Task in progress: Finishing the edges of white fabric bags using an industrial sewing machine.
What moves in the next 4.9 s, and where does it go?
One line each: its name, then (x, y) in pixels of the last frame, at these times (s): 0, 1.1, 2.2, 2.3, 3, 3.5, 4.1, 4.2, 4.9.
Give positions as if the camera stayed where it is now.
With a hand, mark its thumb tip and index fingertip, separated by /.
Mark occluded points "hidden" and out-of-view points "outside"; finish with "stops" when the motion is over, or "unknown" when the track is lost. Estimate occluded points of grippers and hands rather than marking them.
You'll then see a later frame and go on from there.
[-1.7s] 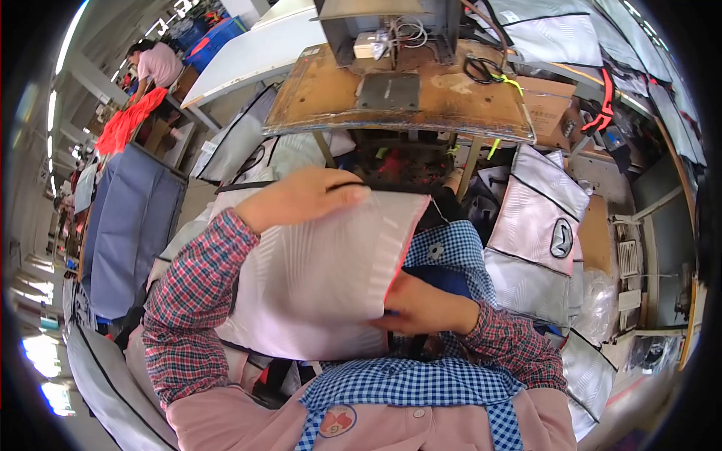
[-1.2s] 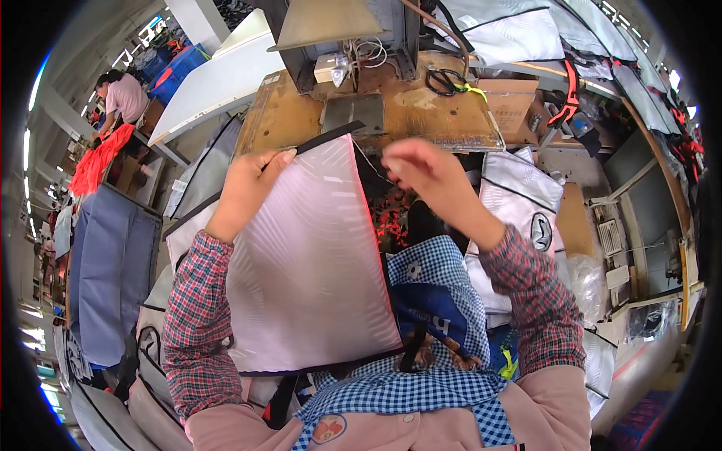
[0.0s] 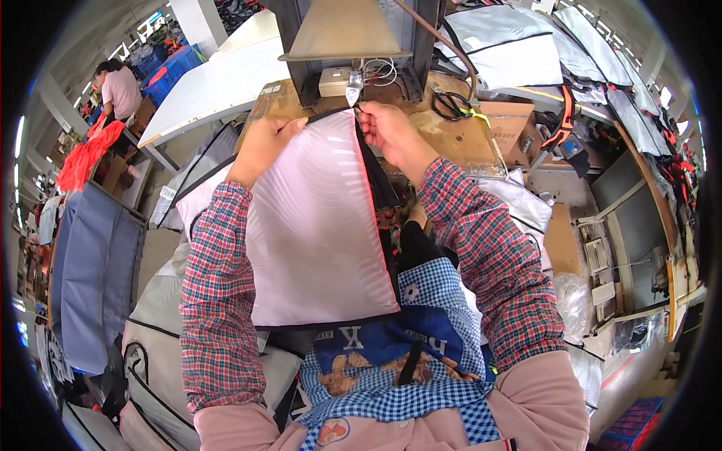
white and pink fabric bag with black trim: (314, 225) (315, 225) (210, 274) (204, 271) (304, 345) (305, 313) (326, 240) (326, 233) (328, 213)
left hand: (303, 124)/(289, 134) (296, 120)/(287, 131) (129, 178)/(131, 206) (117, 178)/(122, 208) (349, 281)/(356, 259) (246, 285)/(217, 231) (333, 154)/(310, 155) (334, 148)/(314, 150) (334, 125)/(317, 127)
right hand: (361, 105)/(361, 113) (367, 100)/(366, 107) (325, 305)/(275, 256) (328, 329)/(276, 271) (374, 321)/(352, 305) (384, 290)/(377, 265) (381, 137)/(377, 132) (367, 129)/(362, 130) (361, 105)/(355, 111)

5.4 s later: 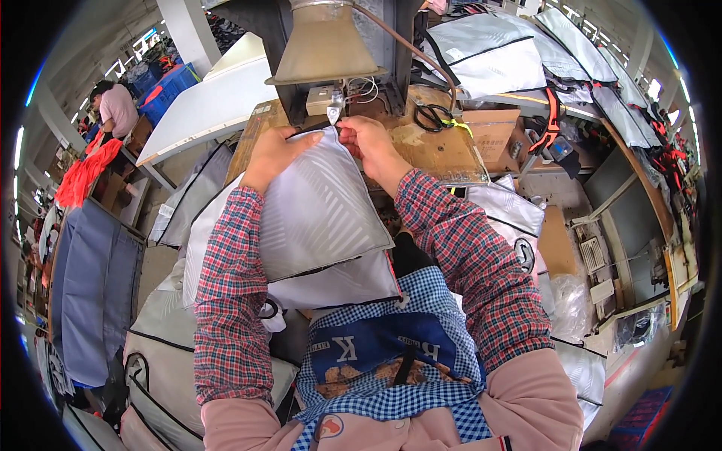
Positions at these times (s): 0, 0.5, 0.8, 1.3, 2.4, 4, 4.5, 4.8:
white and pink fabric bag with black trim: (319, 223) (313, 268) (439, 308) (453, 348) (407, 279) (394, 246) (402, 311) (396, 305)
left hand: (317, 138)/(300, 144) (286, 159)/(261, 168) (503, 218)/(434, 171) (448, 419)/(434, 405) (324, 155)/(334, 171) (319, 111)/(325, 128) (328, 241)/(331, 233) (328, 303)/(351, 285)
right hand: (347, 117)/(343, 123) (388, 275)/(360, 207) (454, 271)/(435, 208) (540, 296)/(534, 273) (379, 175)/(406, 177) (369, 133)/(395, 139) (363, 223)/(392, 220) (360, 218)/(384, 217)

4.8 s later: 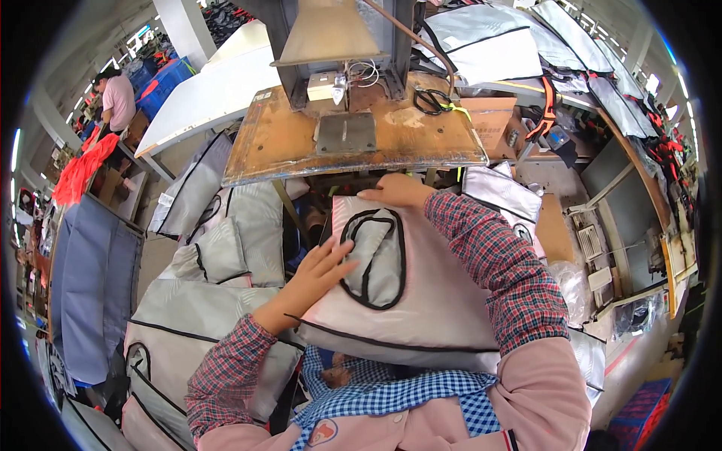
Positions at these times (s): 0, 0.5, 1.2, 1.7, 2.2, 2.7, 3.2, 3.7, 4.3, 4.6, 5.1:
white and pink fabric bag with black trim: (400, 282) (409, 266) (402, 237) (400, 211) (393, 193) (390, 185) (392, 183) (386, 181) (396, 196) (531, 232) (630, 247)
left hand: (334, 279)/(357, 260) (367, 214)/(380, 208) (365, 180)/(384, 175) (335, 135)/(345, 135) (331, 114)/(332, 121) (328, 108)/(329, 112) (327, 103)/(330, 105) (324, 100)/(326, 103) (262, 154)/(268, 159) (280, 208)/(283, 217) (349, 265)/(340, 257)
right hand: (364, 196)/(387, 197) (400, 223)/(407, 208) (390, 173)/(409, 164) (369, 131)/(389, 136) (365, 112)/(380, 119) (361, 105)/(375, 112) (359, 100)/(377, 109) (361, 100)/(377, 108) (392, 115)/(402, 121) (599, 152)/(589, 156) unknown

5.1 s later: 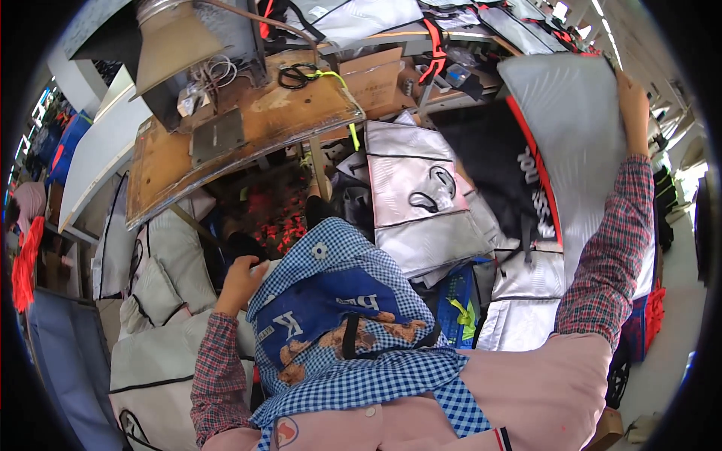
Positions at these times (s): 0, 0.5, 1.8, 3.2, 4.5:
white and pink fabric bag with black trim: (547, 152) (337, 204) stops
white and pink fabric bag with black trim: (164, 383) (164, 383) (164, 383) (179, 399) (105, 333)
left hand: (261, 266)/(251, 262) (255, 279)/(249, 274) (185, 308)/(185, 307) (132, 386)/(139, 393) unknown
right hand: (614, 63)/(620, 75) (491, 119)/(497, 124) (319, 232)/(314, 228) (314, 234)/(309, 229) (91, 217)/(85, 223)

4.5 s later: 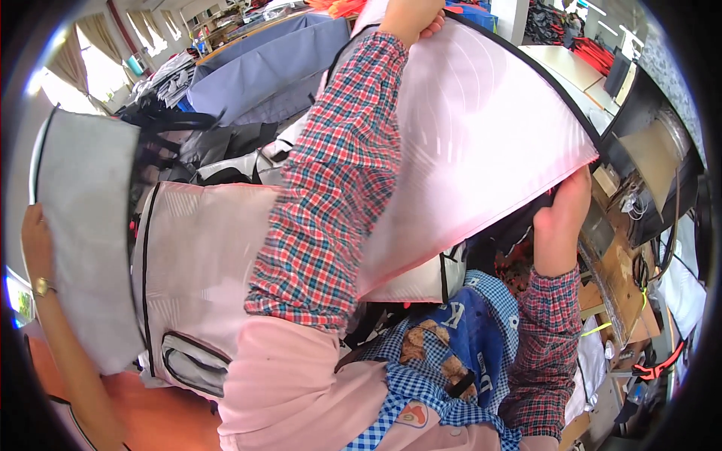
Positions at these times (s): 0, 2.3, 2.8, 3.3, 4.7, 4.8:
white and pink fabric bag with black trim: (463, 152) hidden hidden (492, 196) (477, 273) (485, 272)

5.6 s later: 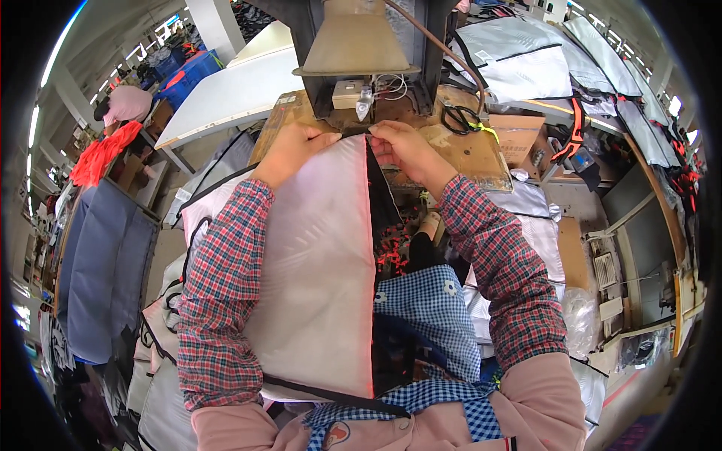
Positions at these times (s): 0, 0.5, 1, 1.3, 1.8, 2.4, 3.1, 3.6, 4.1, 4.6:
white and pink fabric bag with black trim: (310, 259) (315, 250) (317, 249) (295, 261) (290, 338) (263, 296) (216, 350) (271, 310) (303, 258) (323, 220)
left hand: (336, 139)/(321, 150) (332, 129)/(318, 136) (332, 126)/(319, 133) (315, 138)/(301, 154) (341, 223)/(327, 227) (265, 420)/(237, 354) (153, 324)/(126, 305) (294, 231)/(280, 213) (337, 171)/(324, 170) (345, 132)/(331, 138)
right hand: (372, 128)/(370, 134) (368, 119)/(368, 125) (370, 115)/(371, 121) (392, 138)/(397, 143) (356, 315)/(334, 312) (299, 221)/(295, 215) (242, 296)/(243, 287) (337, 334)/(319, 320) (367, 156)/(365, 166) (370, 128)/(369, 136)

